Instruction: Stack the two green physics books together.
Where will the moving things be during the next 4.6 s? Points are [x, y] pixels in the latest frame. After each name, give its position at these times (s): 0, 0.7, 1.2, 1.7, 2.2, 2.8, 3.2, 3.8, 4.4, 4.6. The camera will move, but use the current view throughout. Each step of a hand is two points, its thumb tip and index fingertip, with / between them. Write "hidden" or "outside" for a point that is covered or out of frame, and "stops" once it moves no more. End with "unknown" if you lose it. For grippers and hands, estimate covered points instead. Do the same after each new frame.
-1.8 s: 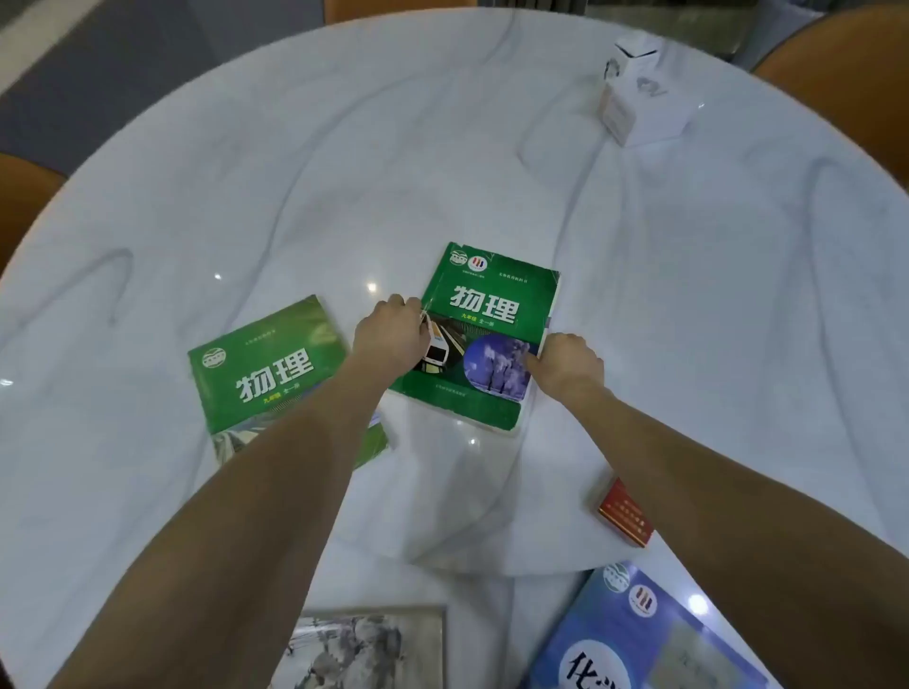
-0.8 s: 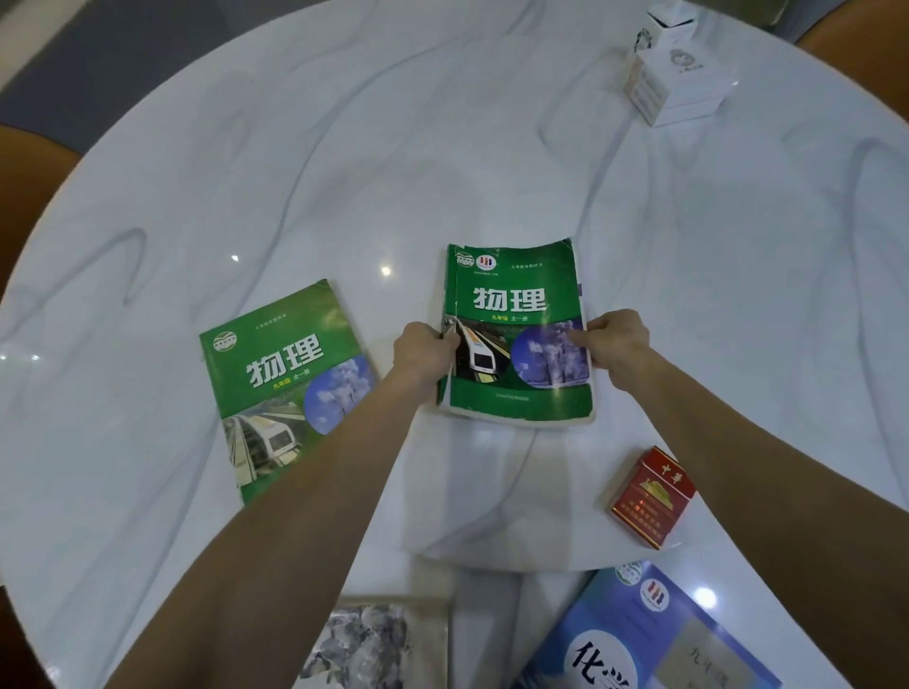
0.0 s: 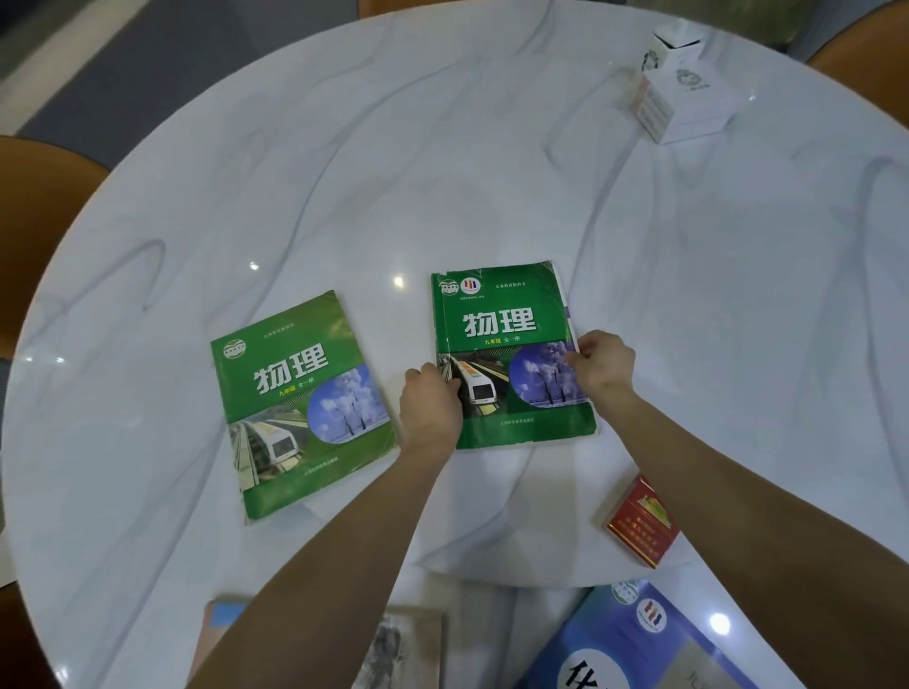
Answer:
light green physics book: [300, 401] [300, 401] [300, 401] [302, 395] [299, 395] [410, 329] [497, 334] [518, 349] stops
left hand: [450, 376]/[434, 382] [378, 365]/[374, 353] [273, 423]/[267, 402] [250, 435]/[241, 436] [231, 427]/[227, 410] [334, 349]/[327, 330] [428, 349]/[421, 332] [454, 361]/[450, 358] [444, 373]/[439, 369] [444, 372]/[441, 366]
right hand: [575, 352]/[576, 354] [470, 336]/[479, 326] [373, 376]/[380, 358] [366, 391]/[377, 386] [364, 406]/[371, 401] [481, 334]/[495, 326] [567, 341]/[578, 340] [586, 362]/[590, 364] [577, 361]/[585, 364] [576, 361]/[585, 365]

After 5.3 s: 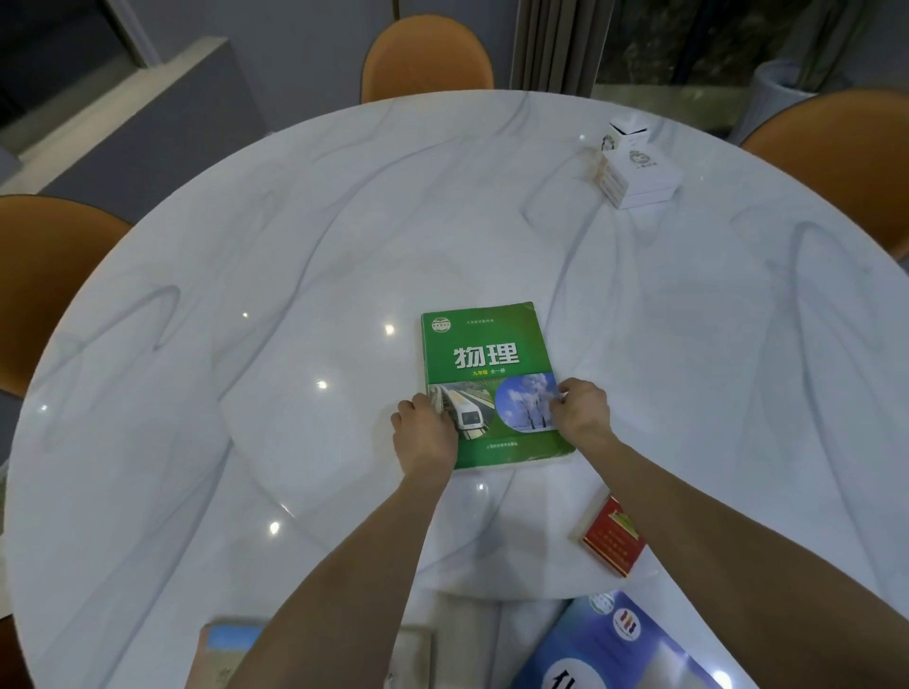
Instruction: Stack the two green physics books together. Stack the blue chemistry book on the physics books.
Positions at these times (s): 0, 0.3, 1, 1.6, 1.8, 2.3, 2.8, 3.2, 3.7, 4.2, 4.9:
blue chemistry book: [604, 668] [604, 668] [604, 668] outside outside outside outside [607, 661] [551, 466] [514, 373] [497, 379]
left hand: [435, 411]/[426, 409] [463, 432]/[455, 431] [523, 623]/[511, 594] outside/[527, 660] outside/[528, 656] outside outside [547, 630]/[566, 628] [468, 462]/[480, 466] [445, 369]/[450, 367] [434, 379]/[436, 379]
right hand: [561, 397]/[563, 398] [574, 430]/[576, 422] [657, 605]/[653, 581] outside outside outside outside outside [636, 451]/[651, 444] [579, 357]/[587, 348] [548, 357]/[550, 348]

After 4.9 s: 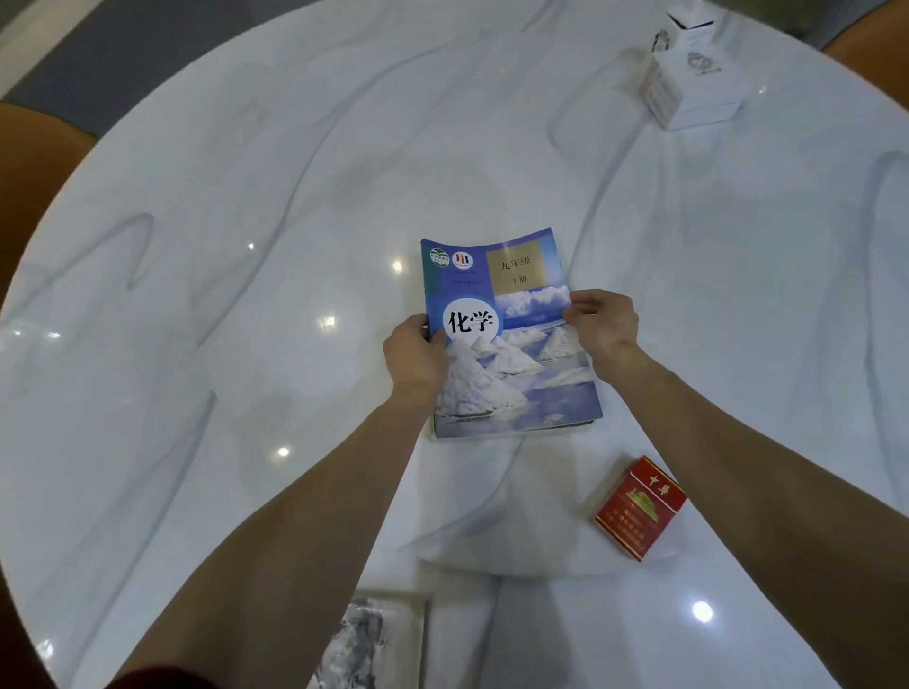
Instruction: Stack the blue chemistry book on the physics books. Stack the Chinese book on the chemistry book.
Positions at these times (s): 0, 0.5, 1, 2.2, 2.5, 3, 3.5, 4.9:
blue chemistry book: [507, 334] [506, 336] [507, 336] [511, 315] stops
Chinese textbook with ink painting cover: [355, 654] [355, 654] [355, 654] [355, 654] [355, 654] [325, 643] [324, 645] [421, 427]
left hand: [435, 333]/[437, 333] [431, 334]/[428, 342] [428, 342]/[427, 337] [307, 530]/[304, 504] [228, 659]/[232, 617] outside outside [327, 432]/[305, 390]
right hand: [569, 312]/[571, 300] [576, 318]/[574, 314] [575, 317]/[576, 315] [428, 516]/[432, 483] [344, 592]/[347, 553] [308, 627]/[324, 594] [316, 625]/[333, 593] [492, 425]/[505, 428]

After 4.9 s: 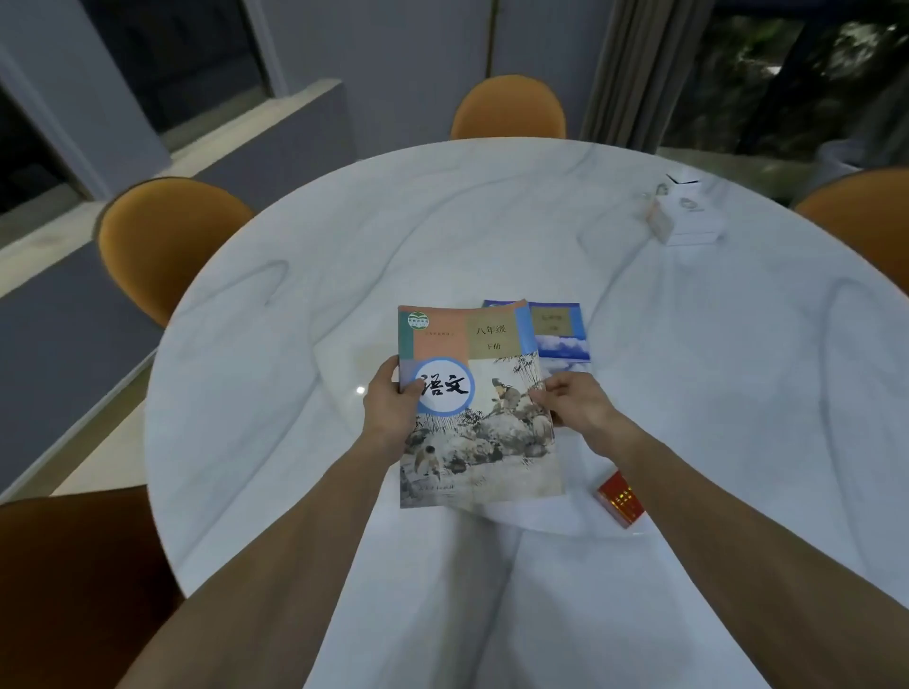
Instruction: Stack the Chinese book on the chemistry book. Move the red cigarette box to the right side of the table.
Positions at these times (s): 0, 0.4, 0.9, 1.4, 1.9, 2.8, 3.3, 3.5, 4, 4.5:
Chinese textbook with ink painting cover: [476, 402] [525, 368] [542, 362] stops
red cigarette box: [623, 496] [623, 496] [623, 496] [623, 496] [623, 496] [623, 496] [623, 496] [637, 491] [651, 492] [755, 508]
left hand: [422, 381]/[408, 357] [475, 341]/[460, 319] [497, 335]/[489, 318] [497, 339]/[484, 344] [496, 342]/[483, 349] [543, 374]/[543, 356] [615, 480]/[638, 423] [630, 520]/[656, 449] [665, 528]/[664, 474] [787, 545]/[756, 478]
right hand: [530, 393]/[538, 394] [573, 359]/[581, 362] [585, 351]/[590, 357] [586, 355]/[591, 372] [586, 358]/[592, 373] [637, 385]/[633, 389] [675, 476]/[679, 472] [671, 495]/[684, 494] [663, 496]/[669, 496] [776, 514]/[766, 507]

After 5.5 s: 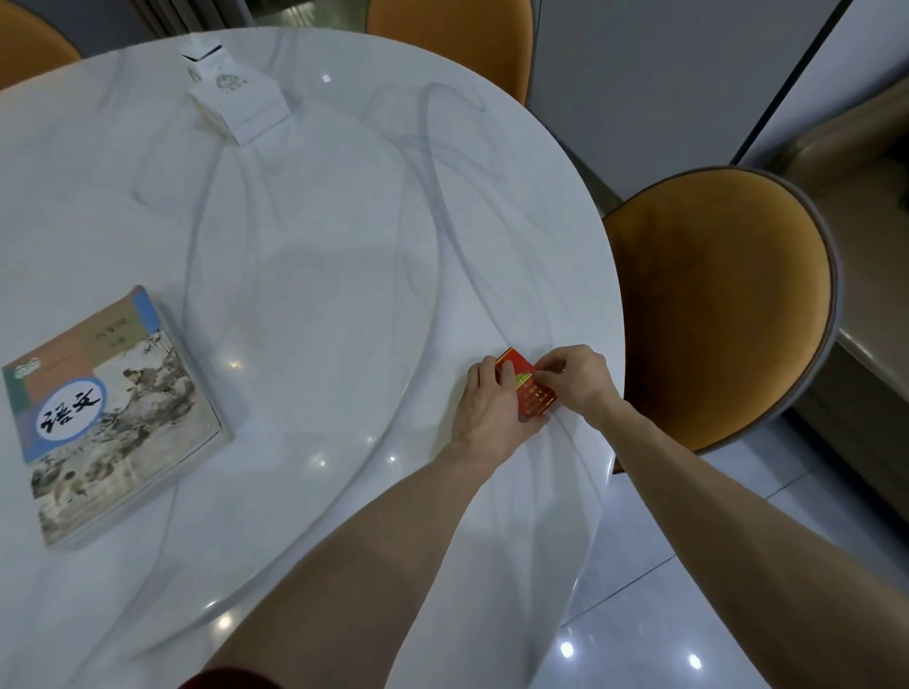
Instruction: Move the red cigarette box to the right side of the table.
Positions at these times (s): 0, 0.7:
left hand: [551, 409]/[507, 363] [523, 395]/[496, 360]

